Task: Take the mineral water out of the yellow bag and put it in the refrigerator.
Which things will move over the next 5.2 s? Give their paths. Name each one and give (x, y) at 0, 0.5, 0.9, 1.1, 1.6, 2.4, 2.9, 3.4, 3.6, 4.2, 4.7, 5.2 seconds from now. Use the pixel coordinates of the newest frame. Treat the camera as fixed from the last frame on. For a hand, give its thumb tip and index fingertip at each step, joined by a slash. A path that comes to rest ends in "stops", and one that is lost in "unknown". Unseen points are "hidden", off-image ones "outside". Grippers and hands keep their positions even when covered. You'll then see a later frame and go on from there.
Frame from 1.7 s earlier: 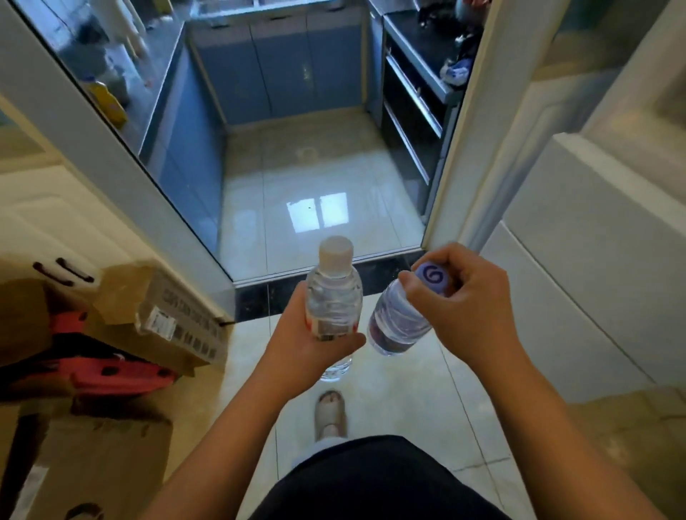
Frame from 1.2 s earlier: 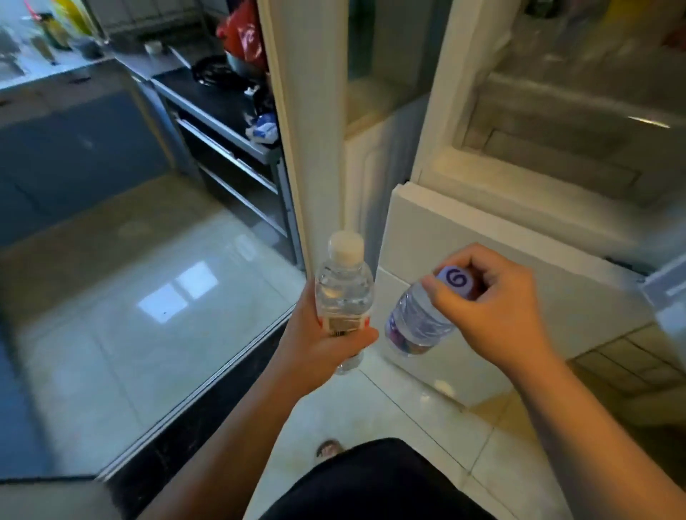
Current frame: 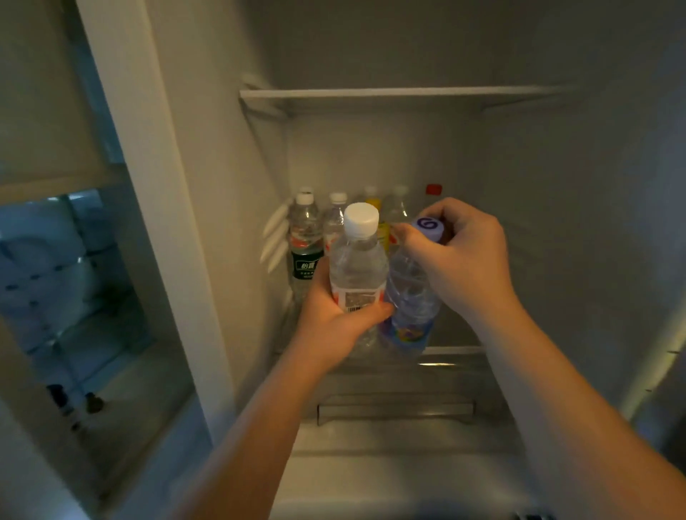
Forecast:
white-capped water bottle with red and white label: (358, 284) (404, 279) (408, 278) (407, 277) (405, 274) (405, 249) (403, 248) (402, 249) (402, 249) (402, 249) (402, 249) hidden
blue-capped water bottle with colorful label: (414, 292) (448, 280) (450, 283) (449, 283) (447, 283) (437, 257) (436, 256) (434, 255) (434, 255) (434, 255) (434, 255) hidden
left hand: (389, 306)/(355, 257) (427, 296)/(406, 261) (423, 307)/(400, 265) (425, 315)/(402, 271) (409, 330)/(388, 310) (401, 289)/(396, 301) (400, 288)/(396, 306) (393, 322)/(382, 309) (382, 351)/(363, 327) outside unknown
right hand: (398, 225)/(415, 235) (433, 230)/(445, 239) (439, 236)/(442, 247) (440, 252)/(439, 247) (423, 320)/(446, 305) (440, 289)/(445, 294) (440, 300)/(446, 294) (423, 327)/(423, 296) (417, 354)/(423, 325) outside unknown

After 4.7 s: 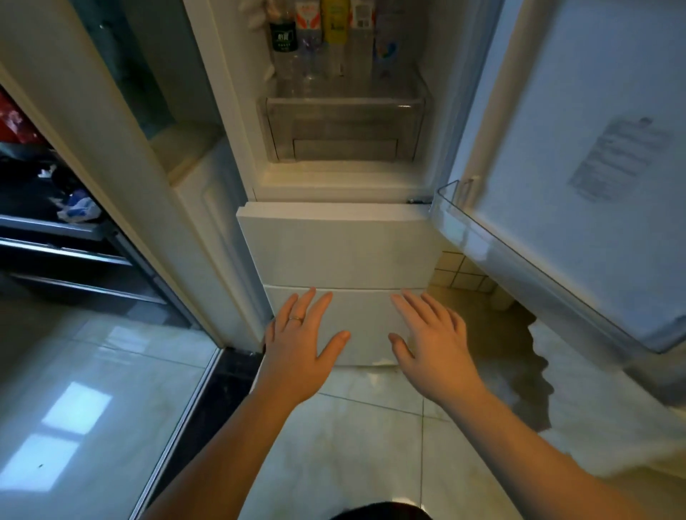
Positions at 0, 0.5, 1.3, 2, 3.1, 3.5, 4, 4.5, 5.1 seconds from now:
left hand: (345, 330)/(329, 290) outside/(477, 473) outside outside outside outside outside outside outside
right hand: (392, 332)/(396, 292) outside/(552, 469) outside outside outside outside outside outside outside

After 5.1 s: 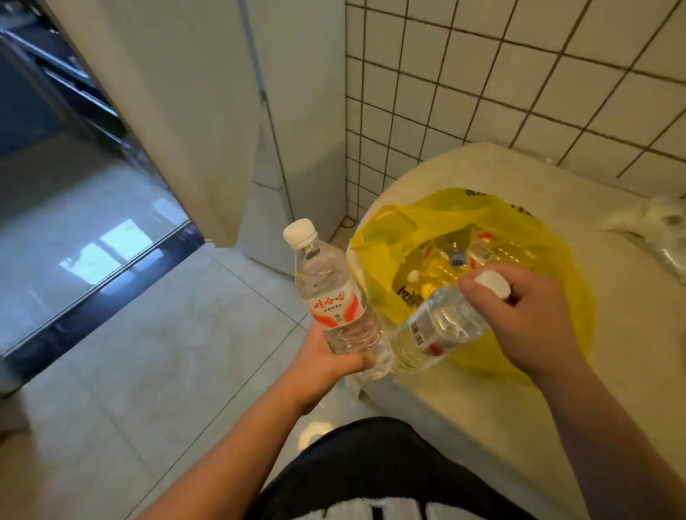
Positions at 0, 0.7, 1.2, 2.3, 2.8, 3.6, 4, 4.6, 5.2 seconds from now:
white-capped water bottle with red and white label: (337, 300) outside outside outside outside outside outside outside outside
white-capped water bottle with red and white label: (439, 327) outside outside outside outside outside outside outside outside
left hand: (375, 361)/(371, 316) outside outside (11, 138)/(12, 116) (86, 68)/(87, 40) outside outside outside outside
right hand: (462, 283)/(462, 290) outside outside outside/(1, 87) outside/(66, 6) outside outside outside outside

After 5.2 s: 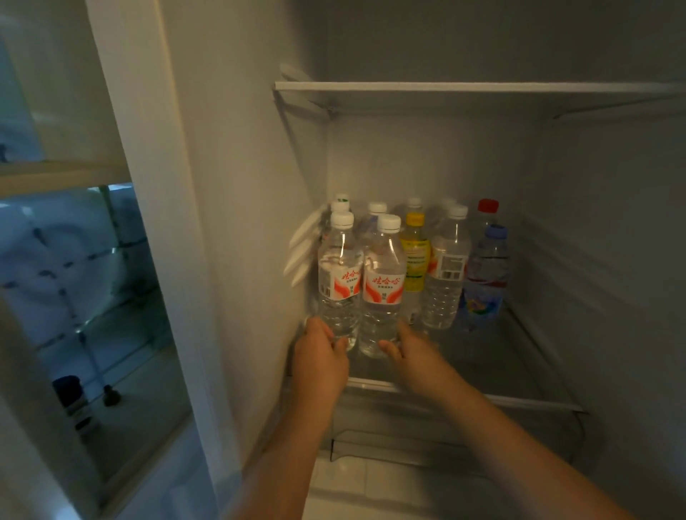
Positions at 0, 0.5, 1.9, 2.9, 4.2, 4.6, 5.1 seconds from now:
white-capped water bottle with red and white label: (340, 282) (336, 272) (285, 462) hidden hidden hidden hidden
white-capped water bottle with red and white label: (383, 287) (371, 277) (361, 470) hidden hidden hidden hidden
right hand: (377, 341)/(381, 326) (370, 329)/(375, 322) outside unknown

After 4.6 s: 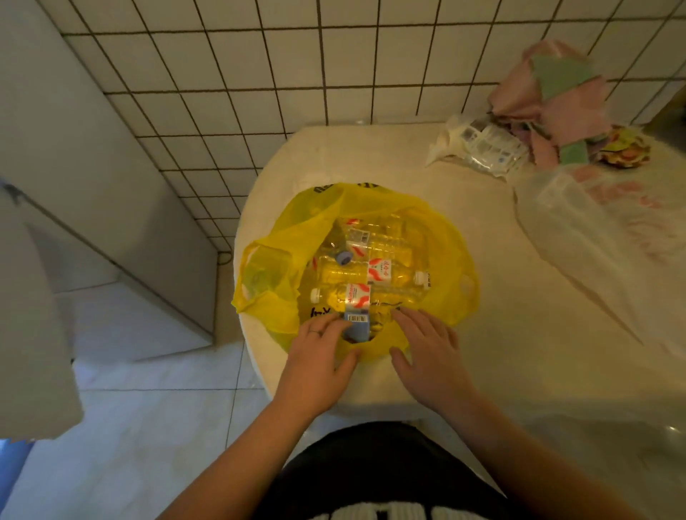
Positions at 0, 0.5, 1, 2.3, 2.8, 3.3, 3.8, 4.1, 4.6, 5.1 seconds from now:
blue-capped water bottle with blue and purple label: (356, 325) (356, 325) (354, 335) (334, 304) (342, 308) (311, 364) outside outside outside outside
white-capped water bottle with red and white label: (361, 296) (361, 296) (357, 295) (429, 229) (431, 255) (399, 313) outside outside outside outside
left hand: (359, 350)/(349, 323) (355, 329)/(343, 307) (359, 350)/(332, 315) (349, 289)/(312, 297) (357, 316)/(363, 327) (358, 399)/(339, 363) outside outside outside outside
right hand: (391, 354)/(392, 318) (384, 306)/(373, 285) (367, 307)/(361, 279) (423, 251)/(429, 223) (437, 241)/(413, 245) (405, 288)/(372, 335) outside outside outside outside

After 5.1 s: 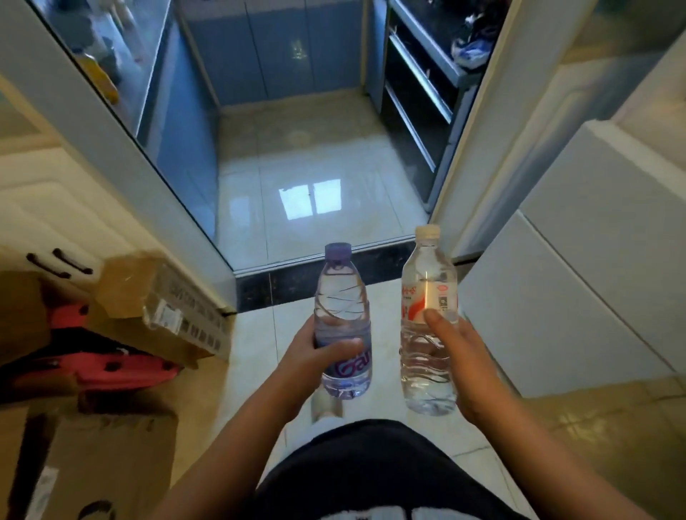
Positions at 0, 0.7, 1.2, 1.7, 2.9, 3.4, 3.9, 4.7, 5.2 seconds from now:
blue-capped water bottle with blue and purple label: (342, 322) (535, 130) outside outside outside outside outside outside outside
white-capped water bottle with red and white label: (429, 321) (595, 136) outside outside outside outside outside outside outside
left hand: (365, 345)/(347, 315) (535, 158)/(533, 157) outside outside outside outside outside outside (591, 190)/(615, 158)
right hand: (431, 311)/(419, 303) (588, 181)/(587, 179) outside outside outside outside outside outside (646, 204)/outside

